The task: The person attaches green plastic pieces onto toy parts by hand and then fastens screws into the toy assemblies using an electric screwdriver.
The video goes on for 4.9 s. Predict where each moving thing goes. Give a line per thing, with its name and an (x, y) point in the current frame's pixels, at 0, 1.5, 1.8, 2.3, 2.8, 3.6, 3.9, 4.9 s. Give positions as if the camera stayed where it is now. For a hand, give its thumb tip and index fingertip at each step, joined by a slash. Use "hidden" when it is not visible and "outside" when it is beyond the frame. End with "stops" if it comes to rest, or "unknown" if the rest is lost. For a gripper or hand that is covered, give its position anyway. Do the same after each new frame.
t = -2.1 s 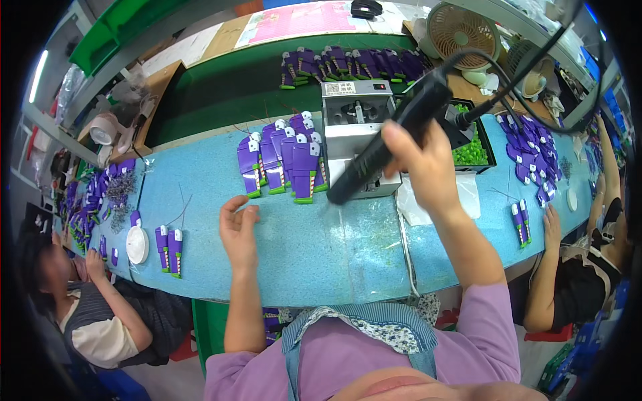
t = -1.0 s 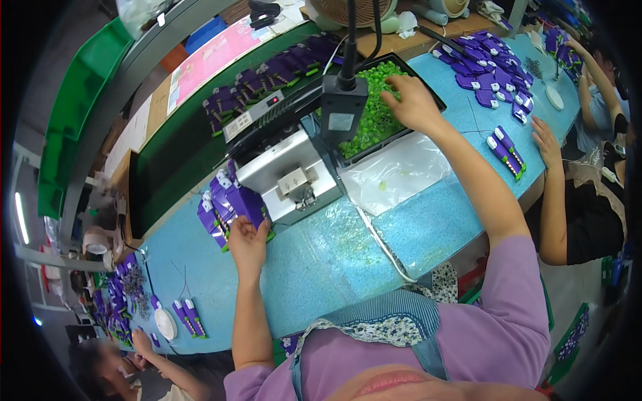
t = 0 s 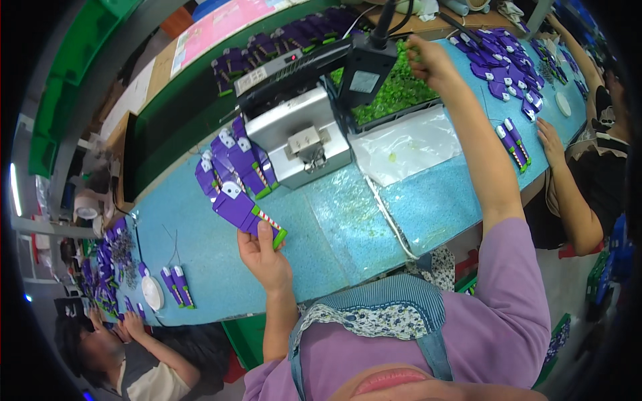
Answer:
purple toy wing: (244, 213) (247, 222) (245, 224) (248, 224) (243, 223) (320, 198) (322, 197) (317, 189)
handful of green plastic caps: (416, 58) (332, 195) (332, 193) (342, 195) stops
green plastic cap: hidden hidden hidden hidden hidden (370, 212) (364, 221) (364, 226)
left hand: (259, 222)/(256, 215) (273, 236)/(271, 226) (273, 239)/(272, 229) (276, 238)/(275, 227) (271, 240)/(271, 228) (350, 227)/(333, 206) (354, 225)/(342, 207) (353, 224)/(334, 210)
right hand: (410, 35)/(405, 46) (332, 202)/(329, 178) (331, 199)/(329, 177) (346, 180)/(340, 174) (375, 194)/(366, 186) (372, 219)/(366, 200) (370, 228)/(361, 206) (409, 170)/(411, 155)

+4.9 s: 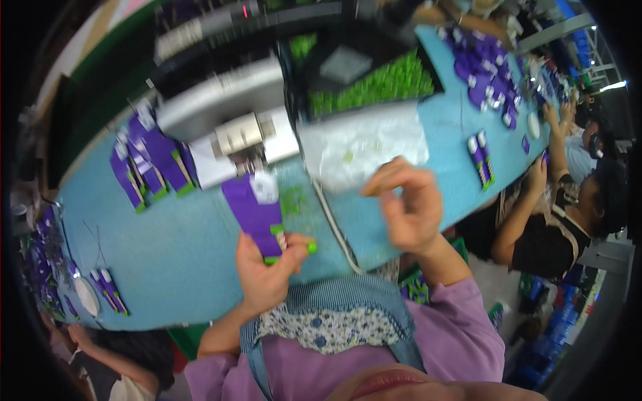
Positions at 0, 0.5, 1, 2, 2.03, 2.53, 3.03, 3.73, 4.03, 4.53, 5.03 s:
purple toy wing: (258, 211) (223, 214) (218, 220) (220, 212) (219, 212) (218, 214) (219, 206) (265, 205) (271, 206) (244, 208) (243, 213)
small clear glue bottle: hidden hidden outside (407, 153) (407, 152) (477, 67) hidden hidden hidden hidden hidden
green plastic cap: (312, 247) (276, 235) (271, 240) (273, 236) (272, 236) (270, 237) (268, 228) (316, 235) (318, 234) (378, 143) (374, 148)
left hand: (299, 245)/(276, 223) (267, 238)/(243, 218) (259, 243)/(242, 229) (262, 238)/(244, 222) (262, 238)/(244, 222) (260, 239)/(241, 225) (258, 232)/(238, 213) (305, 238)/(290, 216) (307, 237)/(292, 216) (260, 245)/(262, 218) (275, 244)/(262, 216)

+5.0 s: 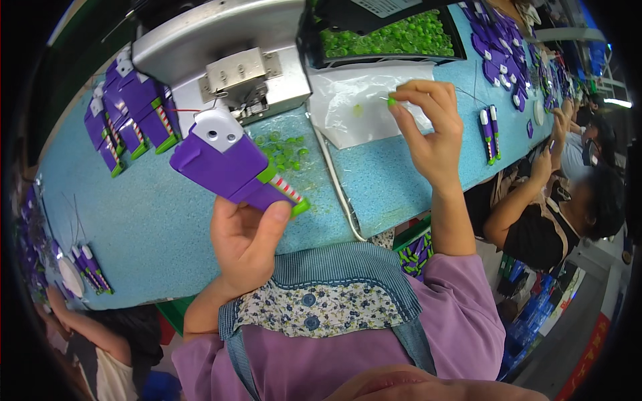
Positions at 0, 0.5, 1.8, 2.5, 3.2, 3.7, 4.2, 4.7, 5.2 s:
purple toy wing: (233, 165) (253, 186) (68, 175) (203, 180) (192, 197) (201, 219) (193, 200) (74, 148) (163, 193)
purple toy wing: (103, 135) (103, 135) (104, 141) (250, 175) (246, 151) (249, 174) (221, 186) (82, 140) (173, 185)
purple toy wing: (126, 117) (126, 117) (126, 117) (126, 117) (126, 117) (126, 117) (126, 117) (107, 128) (223, 173)
green plastic cap: (392, 101) (340, 197) hidden hidden hidden hidden hidden hidden hidden
green plastic cap: hidden hidden (327, 166) (301, 207) (393, 95) (334, 196) (294, 196) hidden hidden
green plastic cap: hidden hidden hidden hidden hidden hidden hidden (312, 141) (315, 196)
left hand: (272, 205)/(257, 169) (309, 215)/(286, 185) (117, 158)/(109, 157) (292, 211)/(283, 187) (264, 202)/(255, 168) (295, 212)/(290, 194) (265, 203)/(264, 189) (117, 140)/(108, 153) (249, 210)/(250, 190)
right hand: (394, 112)/(398, 98) (340, 207)/(337, 188) (335, 170)/(329, 159) (302, 216)/(299, 194) (397, 102)/(401, 92) (332, 204)/(332, 188) (315, 189)/(318, 177) (325, 147)/(318, 138) (311, 204)/(300, 185)

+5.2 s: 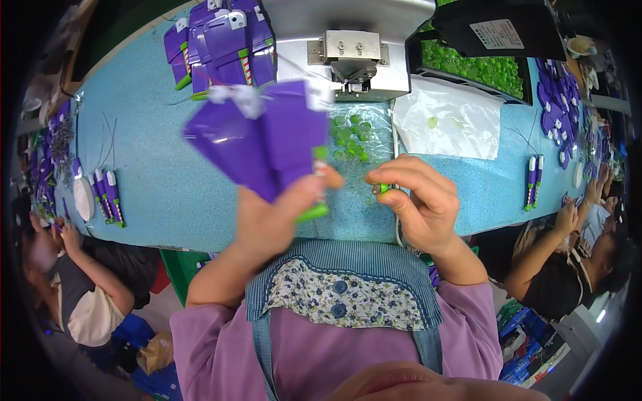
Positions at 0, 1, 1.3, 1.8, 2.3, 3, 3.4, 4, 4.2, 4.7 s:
purple toy wing: (229, 140) (230, 142) (226, 164) (217, 178) (132, 126) (166, 165) (221, 145) (209, 143) (204, 151) (212, 182)
purple toy wing: (246, 135) (267, 154) (271, 168) (265, 180) (152, 124) (186, 164) (243, 152) (230, 150) (225, 156) (247, 180)
purple toy wing: (299, 140) (348, 136) (334, 132) (332, 147) (172, 119) (206, 162) (269, 160) (278, 160) (276, 170) (288, 189)
purple toy wing: (229, 52) (229, 52) (229, 52) (229, 52) (229, 52) (281, 122) (329, 144) (346, 136) (341, 132) (327, 135)
green plastic cap: (382, 188) (458, 116) (436, 170) (385, 198) (223, 160) hidden hidden hidden hidden hidden
green plastic cap: hidden hidden hidden hidden hidden (380, 179) (363, 200) (459, 115) (466, 122) (391, 196)
left hand: (316, 183)/(320, 165) (330, 197)/(336, 157) (355, 191)/(344, 158) (361, 198)/(356, 181) (208, 136)/(211, 117) (293, 175)/(291, 147) (350, 199)/(344, 171) (319, 190)/(325, 156) (320, 195)/(318, 157) (345, 196)/(339, 173)
right hand: (375, 195)/(372, 175) (462, 122)/(466, 117) (428, 180)/(433, 165) (378, 208)/(388, 196) (373, 147)/(372, 140) (375, 186)/(381, 165) (361, 207)/(373, 183) (466, 122)/(470, 116) (468, 130)/(472, 120) (386, 207)/(392, 190)

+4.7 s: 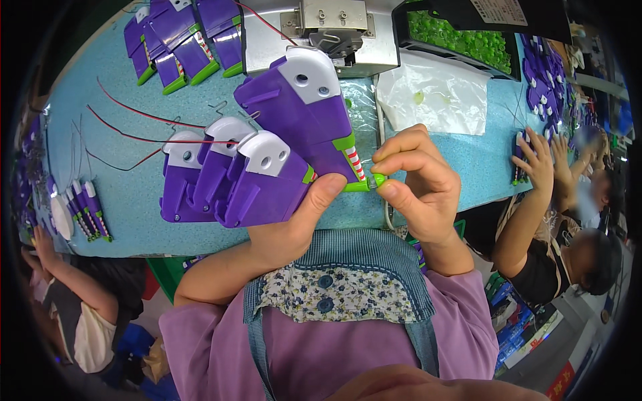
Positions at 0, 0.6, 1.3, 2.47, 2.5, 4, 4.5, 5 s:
purple toy wing: (184, 182) (184, 167) (147, 42) (176, 138) (176, 139) (158, 175) (156, 209) (204, 149)
purple toy wing: (221, 175) (210, 164) (160, 38) (197, 139) (196, 141) (177, 169) (179, 198) (222, 151)
purple toy wing: (266, 182) (236, 161) (174, 36) (219, 140) (219, 141) (195, 171) (201, 201) (240, 150)
purple toy wing: (304, 118) (286, 153) (184, 32) (247, 147) (246, 149) (233, 179) (241, 209) (258, 150)
purple toy wing: (186, 36) (186, 36) (193, 48) (319, 118) (319, 119) (315, 109) (317, 117) (284, 146)
green plastic cap: (378, 179) (359, 207) hidden hidden hidden hidden hidden hidden
green plastic cap: hidden hidden (364, 131) (348, 183) (348, 185) (388, 185) (358, 199) (343, 211)
left hand: (328, 182)/(320, 157) (299, 212)/(300, 177) (199, 56)/(168, 59) (333, 187)/(310, 139) (334, 187)/(310, 139) (327, 179)/(314, 136) (333, 178)/(330, 164) (322, 219)/(306, 159)
right hand: (374, 192)/(379, 173) (358, 215)/(361, 191) (370, 141)/(365, 123) (348, 190)/(363, 173) (347, 192)/(363, 174) (384, 193)/(384, 176) (350, 212)/(357, 196) (343, 218)/(344, 197)

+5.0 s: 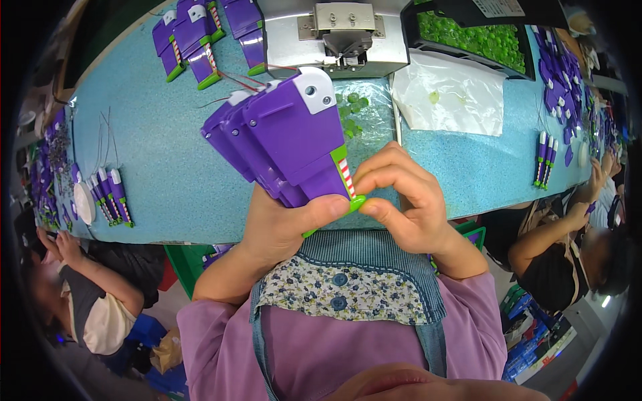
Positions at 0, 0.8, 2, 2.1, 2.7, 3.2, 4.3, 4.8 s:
purple toy wing: (229, 138) outside hidden hidden hidden hidden hidden hidden
purple toy wing: (246, 140) outside hidden hidden hidden hidden hidden hidden
purple toy wing: (262, 140) outside hidden hidden hidden hidden hidden hidden
purple toy wing: (278, 138) outside hidden hidden hidden hidden hidden hidden
purple toy wing: (303, 135) outside hidden hidden hidden hidden hidden hidden
purple toy wing: (199, 48) (199, 48) (318, 110) (323, 112) (331, 109) (303, 118) (126, 98) (112, 67)
purple toy wing: (167, 45) (167, 45) (167, 45) (167, 45) (167, 45) (167, 45) (167, 45) (148, 51)
green plastic cap: hidden hidden (372, 163) (370, 164) (449, 111) (463, 109) hidden hidden
left hand: (337, 208)/(324, 151) outside (333, 157)/(321, 133) (345, 160)/(332, 135) (342, 154)/(346, 128) (342, 162)/(332, 124) (163, 93)/(170, 97) (159, 60)/(158, 57)
right hand: (359, 209)/(359, 189) (363, 152)/(360, 140) (373, 168)/(378, 144) (373, 169)/(377, 147) (445, 125)/(452, 111) (460, 118)/(468, 106) (377, 111)/(373, 101) (395, 134)/(390, 116)

